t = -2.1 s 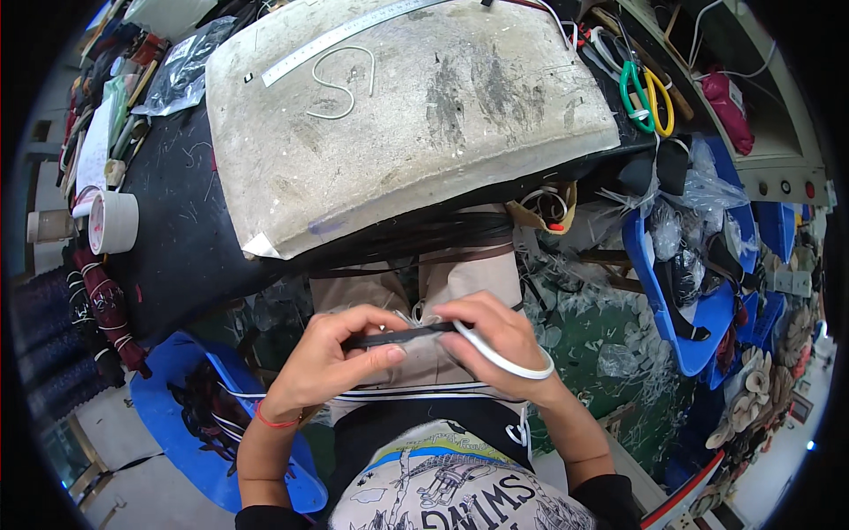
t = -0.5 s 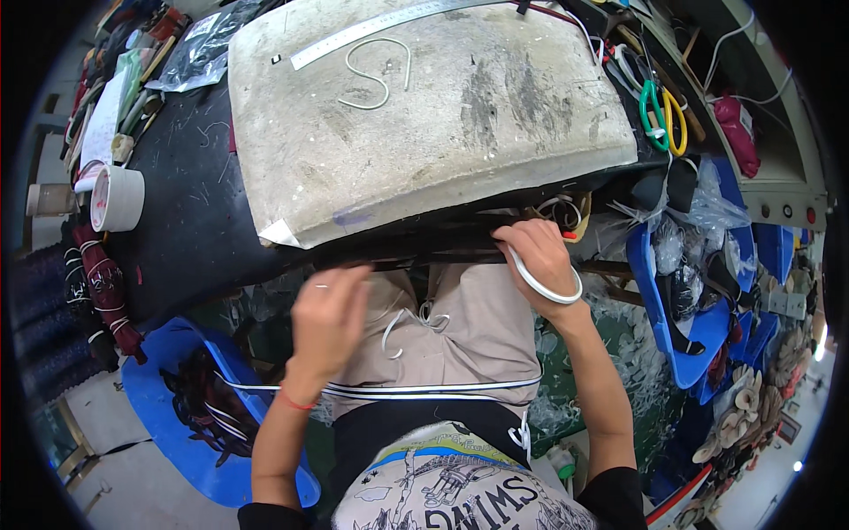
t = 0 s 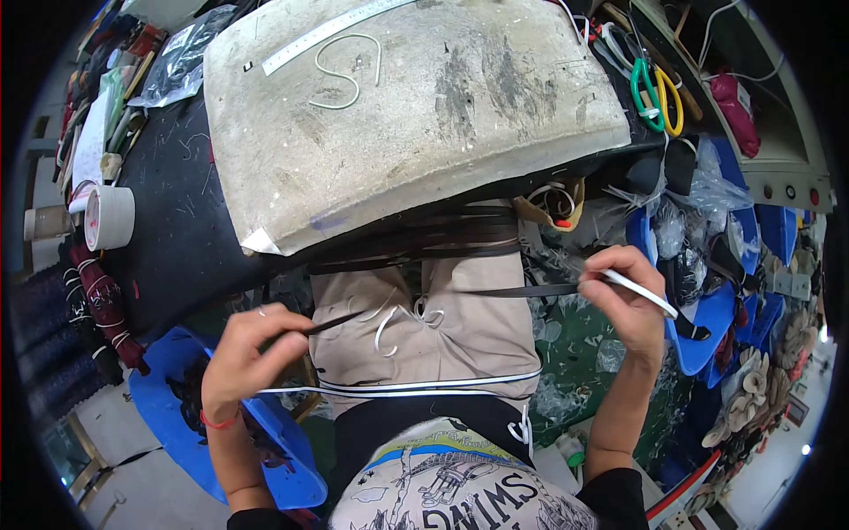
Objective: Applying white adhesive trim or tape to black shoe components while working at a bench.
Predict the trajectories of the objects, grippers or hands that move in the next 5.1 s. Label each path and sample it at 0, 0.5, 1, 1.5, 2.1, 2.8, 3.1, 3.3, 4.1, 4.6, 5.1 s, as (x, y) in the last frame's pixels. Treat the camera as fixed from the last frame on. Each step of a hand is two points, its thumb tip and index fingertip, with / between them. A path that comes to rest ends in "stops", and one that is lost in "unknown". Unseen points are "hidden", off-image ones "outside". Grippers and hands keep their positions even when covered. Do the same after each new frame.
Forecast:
white adhesive tape roll: (639, 291) (668, 310) (604, 322) (592, 322) (544, 333) (567, 304) (561, 315) (569, 295) stops
black strap: (471, 294) (481, 318) (466, 311) (470, 309) (473, 303) (491, 298) (498, 296) (487, 300) (431, 303) (401, 307) (481, 302)
left hand: (320, 351)/(324, 319) (385, 343)/(387, 340) (404, 334)/(403, 328) (443, 321)/(445, 313) (463, 303)/(479, 293) (464, 300)/(472, 296) (489, 300)/(479, 306) (462, 305)/(456, 312) (326, 309)/(324, 317) (243, 319)/(241, 315) (461, 306)/(452, 305)
right hand: (573, 291)/(578, 271) (620, 287)/(623, 271) (561, 279)/(566, 261) (553, 291)/(555, 275) (498, 302)/(483, 257) (521, 296)/(522, 290) (520, 292)/(517, 291) (526, 294)/(511, 294) (533, 287)/(514, 292) stops

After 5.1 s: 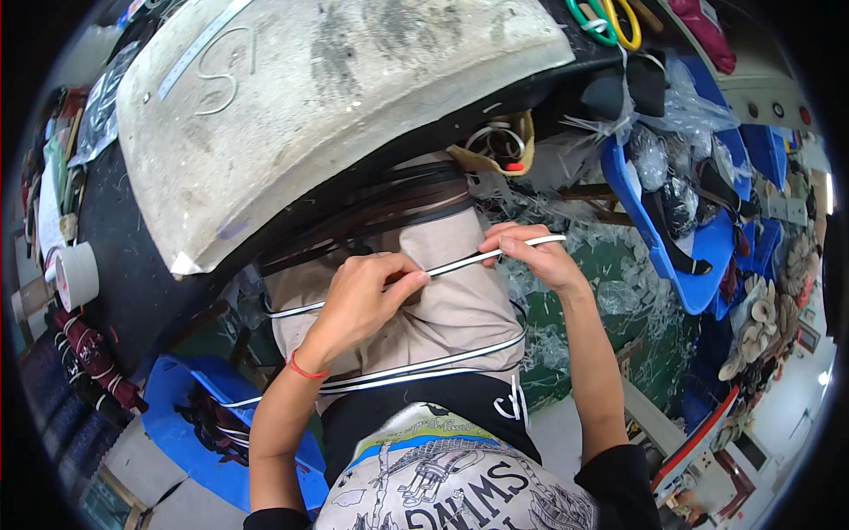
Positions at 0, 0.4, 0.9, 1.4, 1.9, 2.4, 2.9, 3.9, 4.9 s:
white adhesive tape roll: (545, 240) (543, 238) (542, 237) (544, 239) (542, 235) (534, 237) (559, 241) (602, 306) (602, 240)
black strap: (444, 269) (415, 277) (369, 288) (435, 271) (424, 275) (393, 288) (415, 280) (410, 363) hidden
left hand: (419, 278)/(413, 278) (343, 300)/(338, 303) (224, 330)/(222, 333) (393, 285)/(384, 270) (361, 295)/(351, 297) (283, 326)/(276, 329) (309, 336)/(303, 335) (255, 376)/(253, 366) (293, 309)/(293, 302)
right hand: (501, 245)/(484, 252) (501, 246)/(483, 253) (501, 245)/(483, 252) (503, 246)/(487, 251) (502, 243)/(484, 249) (492, 248)/(484, 252) (527, 212)/(523, 215) (569, 300)/(574, 286) (526, 229)/(541, 213)

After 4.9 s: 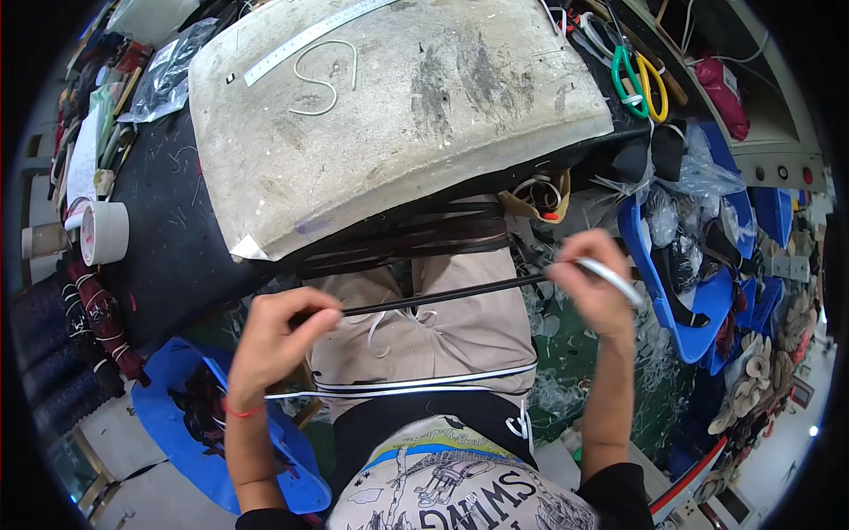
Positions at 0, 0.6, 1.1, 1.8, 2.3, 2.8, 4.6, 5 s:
white adhesive tape roll: (610, 281) (529, 330) (534, 321) (536, 317) (524, 320) (544, 289) (558, 271) (556, 270)
black strap: (444, 295) (450, 331) (447, 332) (464, 297) (463, 295) (471, 290) (474, 291) (448, 294)
left hand: (334, 315)/(333, 309) (427, 338)/(423, 333) (456, 335)/(453, 329) (451, 303)/(472, 284) (450, 304)/(468, 287) (456, 297)/(461, 298) (445, 292)/(440, 284) (391, 307)/(381, 309)
right hand: (548, 268)/(562, 256) (475, 326)/(478, 305) (498, 298)/(500, 272) (487, 290)/(472, 245) (474, 300)/(477, 259) (494, 283)/(498, 276) (520, 270)/(503, 277) (519, 273)/(502, 278)

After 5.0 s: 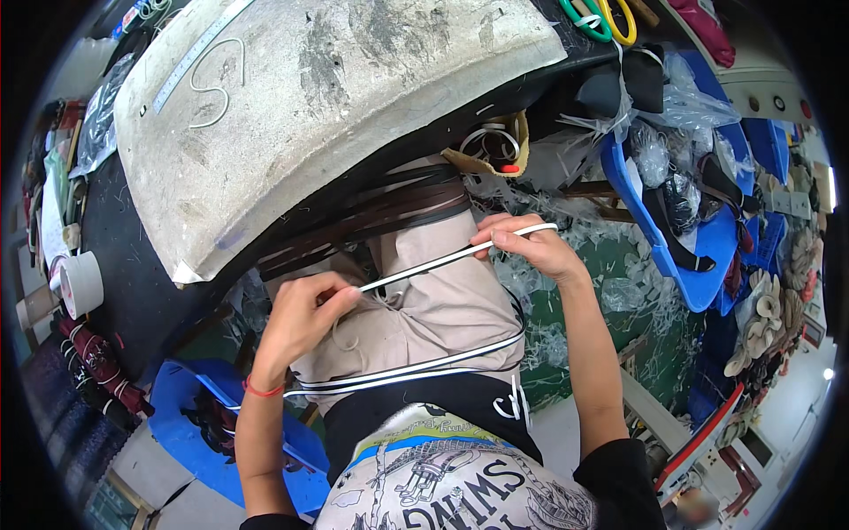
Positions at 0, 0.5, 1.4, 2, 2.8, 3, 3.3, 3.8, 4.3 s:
white adhesive tape roll: (535, 229) (528, 227) (528, 225) (525, 223) (522, 227) (517, 237) (543, 275) (563, 246) (708, 267)
black strap: (414, 272) (369, 289) (427, 269) (379, 285) (375, 289) (375, 288) (393, 295) (416, 271) (378, 344)
left hand: (354, 294)/(347, 297) (252, 337)/(250, 339) (369, 293)/(363, 294) (264, 338)/(260, 338) (245, 346)/(243, 349) (260, 339)/(255, 338) (317, 315)/(308, 284) (407, 294)/(414, 283) (243, 389)/(248, 386)
right hand: (492, 238)/(475, 245) (491, 241)/(474, 244) (491, 238)/(473, 241) (490, 239)/(472, 239) (481, 241)/(485, 235) (480, 234)/(487, 230) (486, 252)/(490, 246) (495, 226)/(505, 212) (688, 226)/(696, 222)

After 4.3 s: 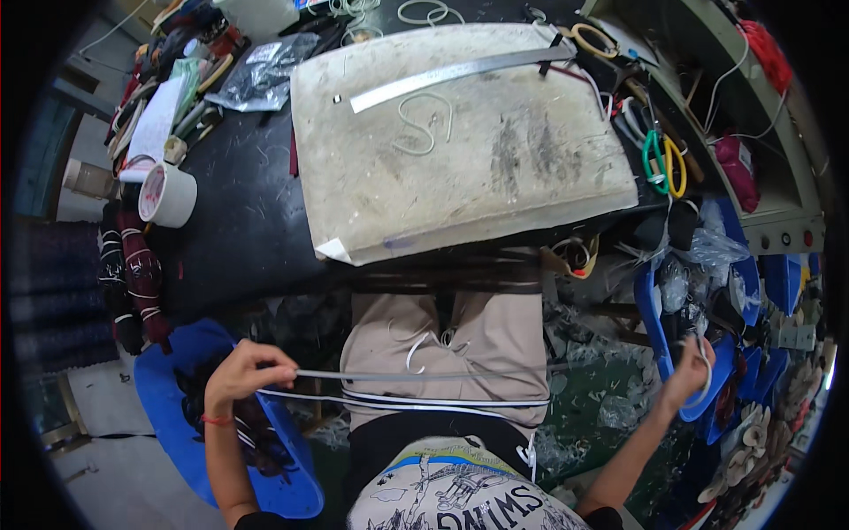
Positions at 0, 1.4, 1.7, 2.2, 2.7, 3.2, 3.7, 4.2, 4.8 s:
white adhesive tape roll: (699, 374) (559, 320) (553, 350) (618, 338) (611, 342) (566, 347) (567, 336) (565, 336) (579, 316)
black strap: hidden (498, 280) (500, 331) (479, 339) (533, 327) (505, 326) (514, 323) (503, 326) (500, 325)
left hand: (296, 375)/(300, 375) (472, 294)/(469, 273) (483, 337)/(488, 317) (419, 355)/(419, 351) (489, 335)/(499, 327) (490, 327)/(500, 326) (496, 324)/(499, 328) (508, 324)/(501, 330) (460, 327)/(453, 333)
right hand: (689, 340)/(696, 338) (534, 285)/(533, 274) (508, 339)/(515, 316) (591, 308)/(603, 300) (579, 314)/(592, 304) (525, 326)/(516, 284) (526, 326)/(532, 294) (529, 322)/(529, 315) (548, 312)/(530, 318)

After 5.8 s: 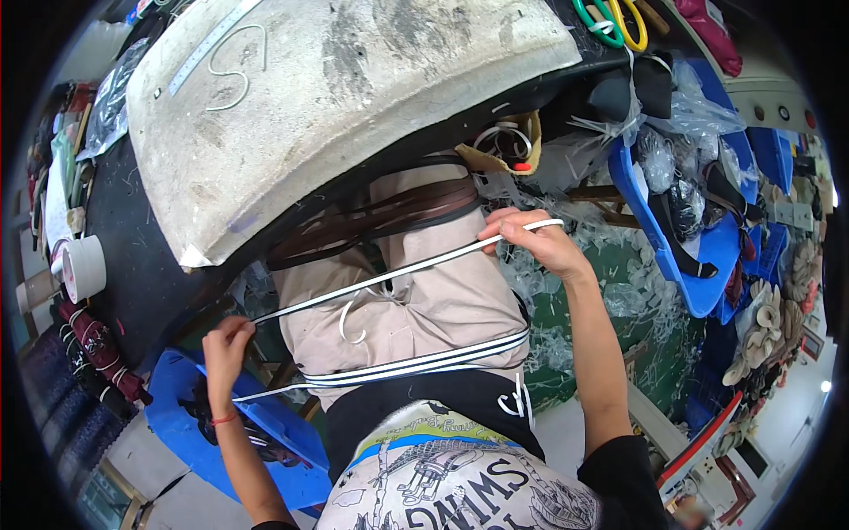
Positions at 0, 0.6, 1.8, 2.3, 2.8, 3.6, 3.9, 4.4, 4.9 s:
white adhesive tape roll: (543, 224) (545, 221) (537, 220) (540, 220) (537, 220) (544, 228) (678, 290) (513, 247) (508, 197)
black strap: (374, 281) (449, 255) (372, 286) (452, 255) (401, 277) (373, 290) (463, 332) hidden hidden
left hand: (248, 325)/(248, 323) (416, 272)/(409, 270) (241, 325)/(237, 318) (421, 269)/(411, 273) (310, 314)/(305, 319) (221, 352)/(222, 359) (282, 385)/(279, 381) (381, 248)/(386, 228) (408, 220)/(429, 182)
right hand: (502, 228)/(484, 239) (506, 223)/(487, 239) (501, 236)/(485, 239) (504, 231)/(486, 237) (504, 235)/(485, 237) (502, 243)/(493, 239) (660, 258)/(664, 258) (469, 226)/(470, 200) (470, 177)/(467, 156)

